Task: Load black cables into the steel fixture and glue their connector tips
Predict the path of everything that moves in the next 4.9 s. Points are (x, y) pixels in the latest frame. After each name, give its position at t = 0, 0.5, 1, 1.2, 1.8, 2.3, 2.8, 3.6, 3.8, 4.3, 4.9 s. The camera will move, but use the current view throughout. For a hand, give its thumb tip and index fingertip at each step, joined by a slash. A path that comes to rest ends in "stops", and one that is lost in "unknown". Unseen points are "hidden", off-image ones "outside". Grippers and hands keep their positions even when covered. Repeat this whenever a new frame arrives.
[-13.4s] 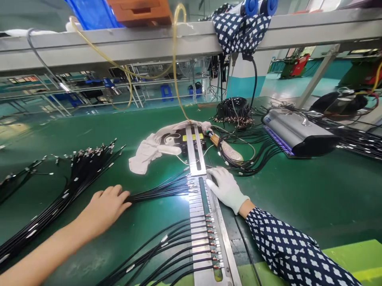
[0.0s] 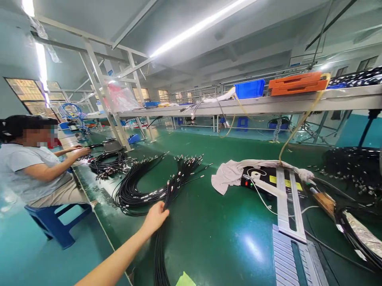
black cable bundle: (162, 216) (191, 213) (227, 208) (228, 206) (225, 214) (232, 214) stops
single black cable: hidden hidden hidden hidden (267, 258) (265, 257) (265, 257) (276, 246) (279, 247) (277, 249) (280, 247)

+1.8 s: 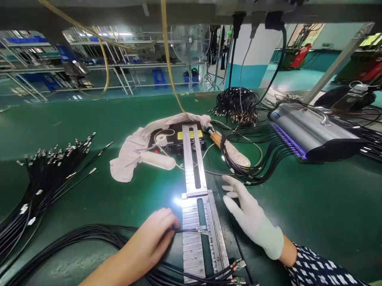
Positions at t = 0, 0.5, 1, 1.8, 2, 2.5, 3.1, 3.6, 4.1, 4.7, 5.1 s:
black cable bundle: (110, 235) (122, 228) (122, 228) (122, 228) (122, 228) (122, 228) (122, 228) (122, 228) (122, 228) (101, 240) (107, 234)
single black cable: (179, 231) (178, 231) (178, 231) (186, 211) (189, 210) (188, 211) (189, 210) (187, 212) (186, 210) (168, 213) (168, 213)
left hand: (173, 229)/(178, 233) (170, 209)/(186, 209) (171, 212)/(188, 211) (172, 214)/(188, 212) (173, 210)/(191, 211) (172, 217)/(189, 214) (172, 214)/(189, 211) (170, 221)/(185, 213) (184, 229)/(200, 215) (156, 261)/(153, 270) (138, 253)/(131, 261)
right hand: (226, 196)/(224, 179) (227, 196)/(222, 185) (225, 196)/(220, 185) (224, 198)/(220, 187) (225, 198)/(220, 187) (225, 198)/(220, 188) (225, 198)/(219, 189) (225, 199)/(219, 189) (210, 213)/(206, 198) (225, 231)/(214, 222) outside

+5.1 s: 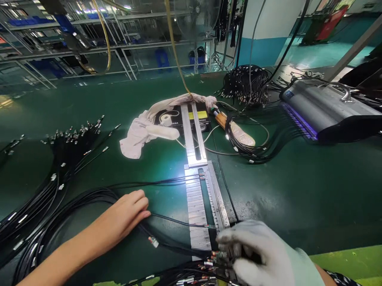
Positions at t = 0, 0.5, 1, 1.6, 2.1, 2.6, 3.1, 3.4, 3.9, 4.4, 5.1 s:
single black cable: (170, 220) (184, 188) (188, 181) (189, 182) (172, 185) hidden hidden hidden hidden hidden hidden
single black cable: (143, 230) hidden hidden hidden (155, 199) (190, 186) (192, 184) (191, 185) (190, 187) (180, 189) (180, 189)
left hand: (147, 212)/(142, 218) (175, 193)/(182, 191) (172, 185)/(187, 181) (172, 186)/(188, 182) (151, 198)/(156, 196) (180, 189)/(193, 188) (180, 187)/(192, 184) (178, 192)/(190, 187) (187, 193)/(198, 186) (179, 232)/(182, 225) (186, 205)/(190, 202)
right hand: (233, 254)/(218, 240) (227, 177)/(220, 178) (225, 180)/(219, 180) stops

